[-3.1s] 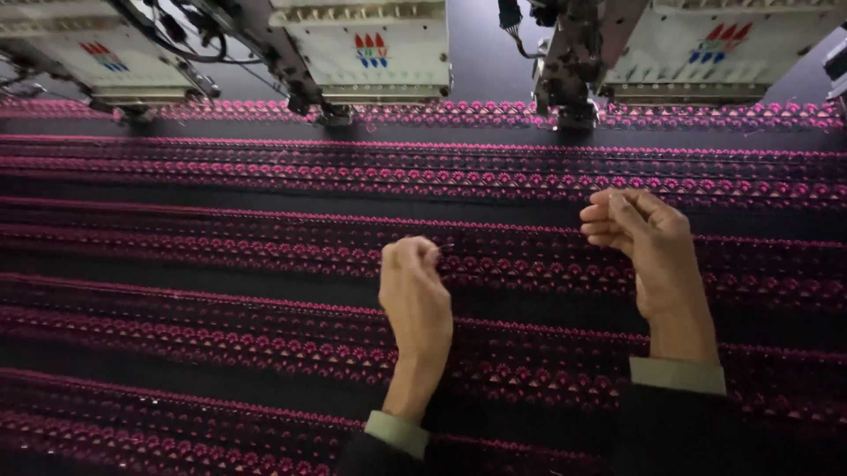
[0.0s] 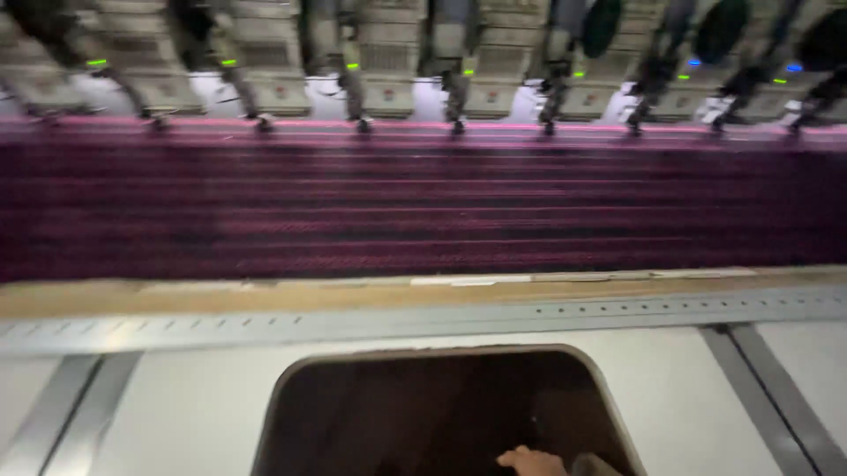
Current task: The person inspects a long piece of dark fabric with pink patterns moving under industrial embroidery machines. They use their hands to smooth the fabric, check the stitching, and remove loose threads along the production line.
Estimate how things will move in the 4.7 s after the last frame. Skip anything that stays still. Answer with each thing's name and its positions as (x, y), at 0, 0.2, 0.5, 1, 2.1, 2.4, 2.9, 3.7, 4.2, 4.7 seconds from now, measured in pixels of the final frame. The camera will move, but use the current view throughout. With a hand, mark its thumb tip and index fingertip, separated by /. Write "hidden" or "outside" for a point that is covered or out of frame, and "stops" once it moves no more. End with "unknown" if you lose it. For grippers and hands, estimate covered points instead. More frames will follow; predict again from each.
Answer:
right hand: (496, 474)/(494, 457) (514, 443)/(510, 432) (510, 362)/(511, 346) (608, 417)/(602, 376) outside outside outside outside outside outside

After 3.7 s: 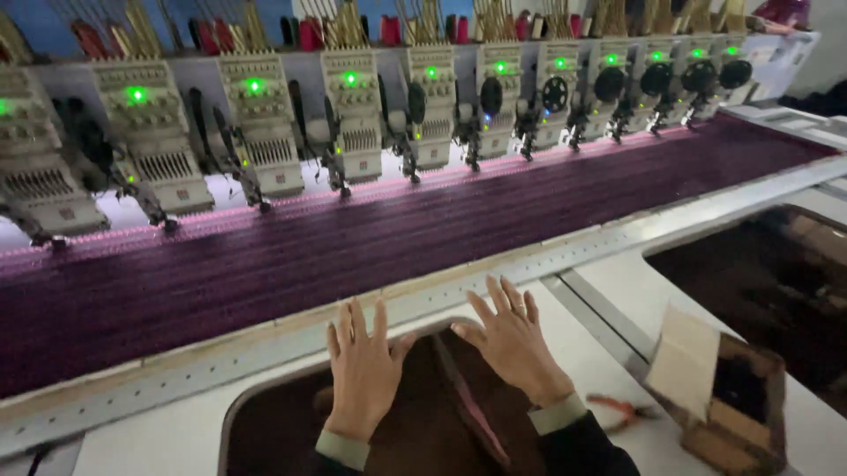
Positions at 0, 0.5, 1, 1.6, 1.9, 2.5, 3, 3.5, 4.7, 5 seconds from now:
left hand: (411, 335)/(377, 298) (360, 297)/(326, 273) (323, 315)/(287, 295) (229, 391)/(171, 386) outside outside outside outside outside outside
right hand: (455, 326)/(465, 292) (429, 269)/(435, 245) (340, 281)/(343, 260) (236, 361)/(228, 335) (166, 440)/(156, 410) outside outside outside outside outside

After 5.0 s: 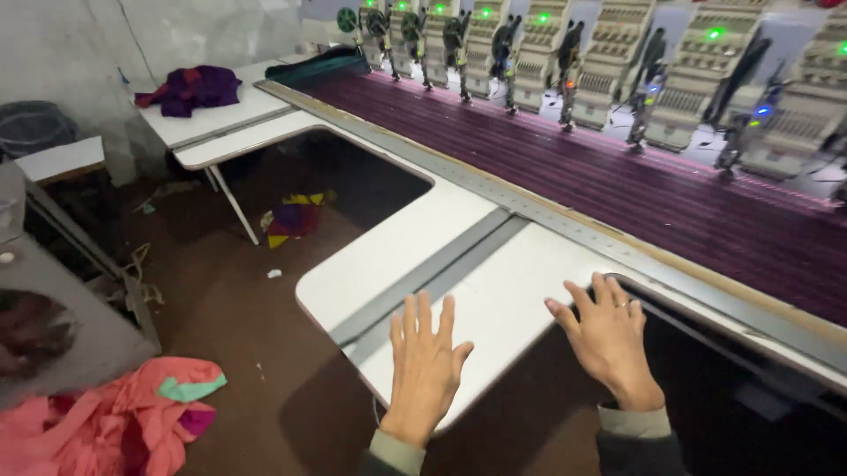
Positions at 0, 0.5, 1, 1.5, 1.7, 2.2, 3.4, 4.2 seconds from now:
left hand: (468, 346)/(448, 300) (454, 300)/(444, 256) (453, 296)/(456, 256) (468, 280)/(481, 245) (493, 267)/(506, 233) (562, 241)/(568, 235) (570, 228)/(566, 231) (574, 244)/(569, 240)
right hand: (551, 304)/(565, 287) (533, 295)/(553, 281) (512, 296)/(536, 289) (518, 295)/(548, 295) (537, 282)/(567, 282) (593, 241)/(611, 244) (596, 238)/(605, 234) (584, 252)/(594, 241)

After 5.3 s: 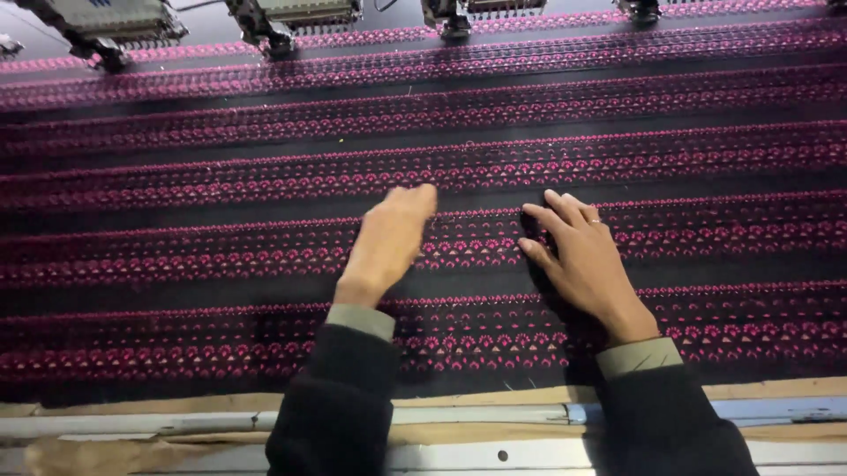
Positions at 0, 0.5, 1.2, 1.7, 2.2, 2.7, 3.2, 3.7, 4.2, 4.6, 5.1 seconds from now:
left hand: (430, 218)/(435, 214) (513, 247)/(518, 237) (477, 221)/(475, 214) (483, 211)/(479, 218) (468, 193)/(469, 195) (469, 145)/(464, 144) (435, 166)/(458, 150) (467, 149)/(467, 152) (461, 169)/(457, 154) (463, 150)/(472, 141) (469, 152)/(472, 145)
right hand: (526, 244)/(522, 209) (546, 238)/(530, 211) (554, 230)/(545, 225) (549, 231)/(542, 226) (548, 232)/(540, 226) (546, 235)/(542, 228) (545, 234)/(541, 228) (495, 187)/(500, 152) (489, 202)/(494, 160) stops

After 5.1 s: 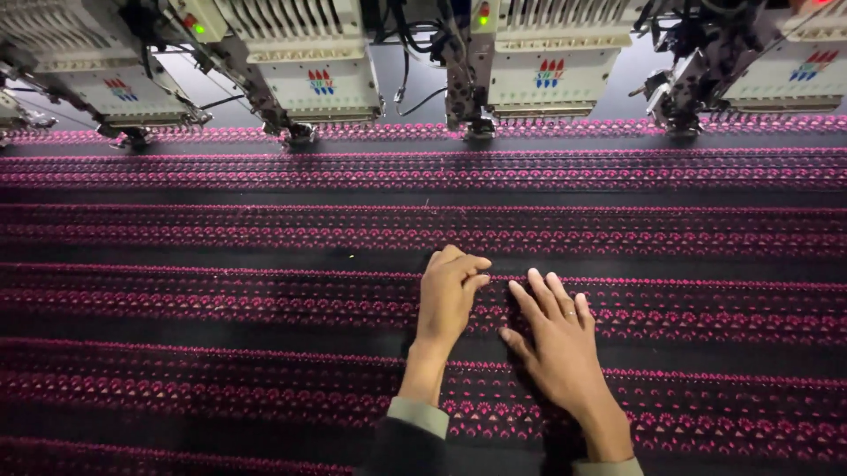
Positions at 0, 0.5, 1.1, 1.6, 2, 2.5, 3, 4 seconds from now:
left hand: (484, 276)/(488, 270) (475, 273)/(488, 274) (422, 262)/(428, 262) (467, 269)/(469, 274) (445, 276)/(454, 281) (480, 294)/(476, 279) (446, 256)/(449, 264) (439, 235)/(445, 229)

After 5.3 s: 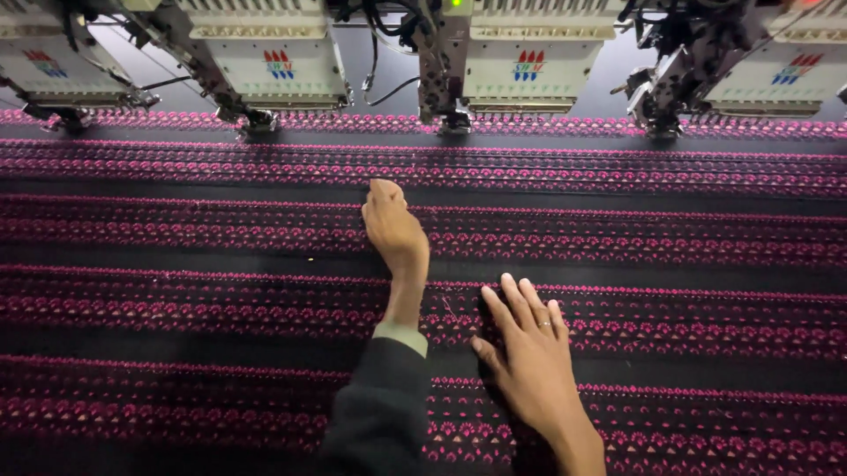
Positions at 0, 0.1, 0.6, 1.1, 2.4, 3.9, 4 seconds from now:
left hand: (389, 205)/(399, 203) (405, 200)/(409, 199) (386, 196)/(391, 198) (388, 207)/(389, 206) (417, 299)/(427, 309) (505, 339)/(509, 323) (510, 333)/(506, 322)
right hand: (476, 342)/(484, 291) (476, 342)/(485, 291) (475, 341)/(484, 289) (476, 341)/(483, 290) (476, 344)/(482, 295) (572, 320)/(566, 357) (587, 313)/(582, 354)

